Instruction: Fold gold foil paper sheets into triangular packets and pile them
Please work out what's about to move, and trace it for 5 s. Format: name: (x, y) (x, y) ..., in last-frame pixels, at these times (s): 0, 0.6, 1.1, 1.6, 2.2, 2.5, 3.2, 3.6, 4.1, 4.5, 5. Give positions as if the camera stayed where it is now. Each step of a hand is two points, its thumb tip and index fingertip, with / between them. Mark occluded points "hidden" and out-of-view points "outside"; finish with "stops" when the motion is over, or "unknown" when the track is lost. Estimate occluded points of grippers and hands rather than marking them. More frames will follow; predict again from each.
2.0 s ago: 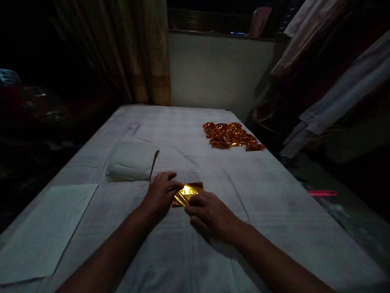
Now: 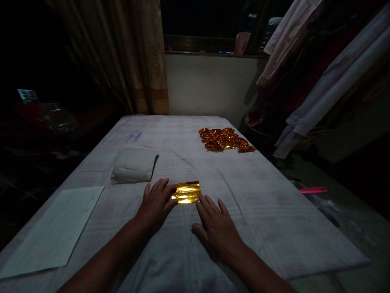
gold foil paper sheet: (186, 193) (186, 192) (189, 183) (185, 165) stops
right hand: (194, 224)/(195, 203) (201, 200)/(198, 202) (202, 179)/(196, 179) (195, 170)/(191, 169) (191, 182)/(195, 170) (191, 172)/(188, 162) (190, 179)/(193, 166) (192, 179)/(191, 170) (192, 176)/(189, 174) (191, 174)/(190, 174) (194, 172)/(193, 172)

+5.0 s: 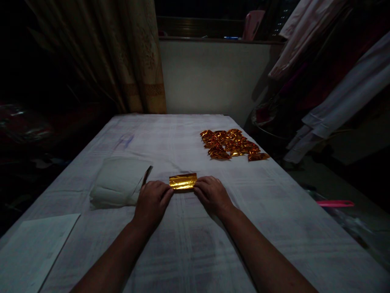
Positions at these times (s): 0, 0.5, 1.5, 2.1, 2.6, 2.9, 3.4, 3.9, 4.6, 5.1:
left hand: (172, 190)/(170, 193) (171, 187)/(168, 192) (170, 186)/(167, 191) (181, 194)/(187, 189) (174, 199)/(179, 191) (175, 199)/(181, 191) (174, 198)/(180, 191) (172, 198)/(178, 190) (169, 196)/(172, 191) (173, 195)/(172, 185)
right hand: (195, 188)/(193, 188) (196, 182)/(198, 185) (196, 181)/(198, 183) (196, 181)/(196, 183) (197, 181)/(196, 181) (182, 200)/(178, 186) (191, 200)/(192, 182) (186, 201)/(184, 185) (197, 186)/(194, 175) (195, 188)/(191, 179)

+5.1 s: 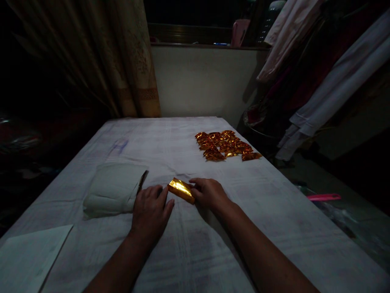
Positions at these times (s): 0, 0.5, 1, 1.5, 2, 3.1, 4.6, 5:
gold foil paper sheet: (182, 190) (179, 196) (180, 192) (179, 186) (176, 183) (181, 195) stops
left hand: (171, 199)/(169, 189) (185, 210)/(177, 191) (169, 195)/(173, 193) (165, 197)/(174, 191) (167, 198)/(174, 193) (175, 208)/(172, 213) (187, 215)/(190, 204) (187, 216)/(189, 204)
right hand: (192, 190)/(188, 182) (185, 196)/(177, 183) (192, 188)/(185, 171) (191, 188)/(185, 186) (193, 192)/(185, 190) (196, 195)/(197, 196) (199, 192)/(199, 194) (192, 205)/(187, 198)

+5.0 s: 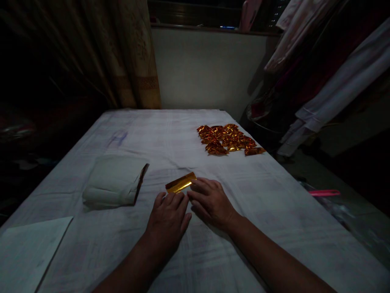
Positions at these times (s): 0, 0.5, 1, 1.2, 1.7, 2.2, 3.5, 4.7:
gold foil paper sheet: (182, 186) (182, 188) (183, 187) (183, 186) (182, 188) (184, 187) (192, 200) (188, 200)
left hand: (188, 209)/(190, 198) (181, 217)/(184, 202) (190, 212)/(190, 201) (188, 212)/(190, 200) (174, 202)/(172, 192) (173, 201)/(175, 199) (186, 217)/(188, 208) (174, 203)/(174, 204)
right hand: (193, 199)/(188, 192) (200, 207)/(197, 189) (199, 207)/(196, 188) (199, 207)/(196, 188) (198, 194)/(194, 179) (199, 194)/(194, 184) (206, 214)/(196, 192) (201, 195)/(202, 200)

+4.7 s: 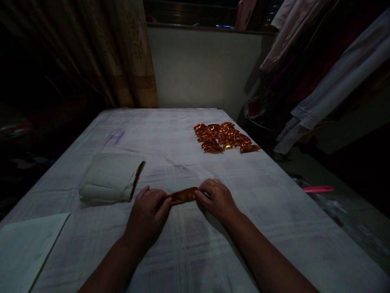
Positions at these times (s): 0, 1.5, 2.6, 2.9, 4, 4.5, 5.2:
left hand: (169, 199)/(169, 200) (190, 224)/(191, 199) (192, 220)/(194, 200) (193, 221)/(194, 200) (171, 226)/(174, 206) (171, 226)/(174, 207) (168, 220)/(175, 209)
right hand: (197, 191)/(198, 196) (197, 190)/(198, 191) (193, 209)/(187, 193) (192, 213)/(187, 193) (174, 225)/(171, 200) (193, 209)/(195, 187) (188, 216)/(184, 198)

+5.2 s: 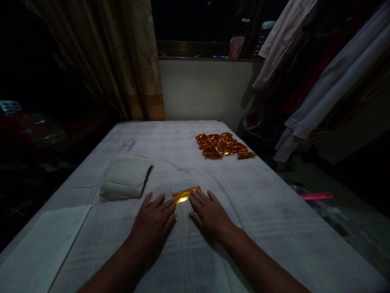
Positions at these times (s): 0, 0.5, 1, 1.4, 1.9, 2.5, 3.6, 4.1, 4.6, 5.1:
left hand: (173, 214)/(179, 205) (176, 202)/(179, 197) (178, 199)/(179, 200) (178, 200)/(179, 199) (178, 200)/(178, 203) (178, 198)/(176, 202) (177, 199)/(176, 201) (173, 200)/(177, 197) (177, 197)/(177, 194) (182, 201)/(182, 203)
right hand: (190, 212)/(186, 197) (192, 202)/(189, 201) (184, 200)/(181, 199) (187, 197)/(184, 200) (186, 199)/(186, 203) (187, 198)/(186, 199) (187, 199)/(187, 199) (192, 199)/(189, 199) (190, 198)/(188, 198) (204, 193)/(194, 186)

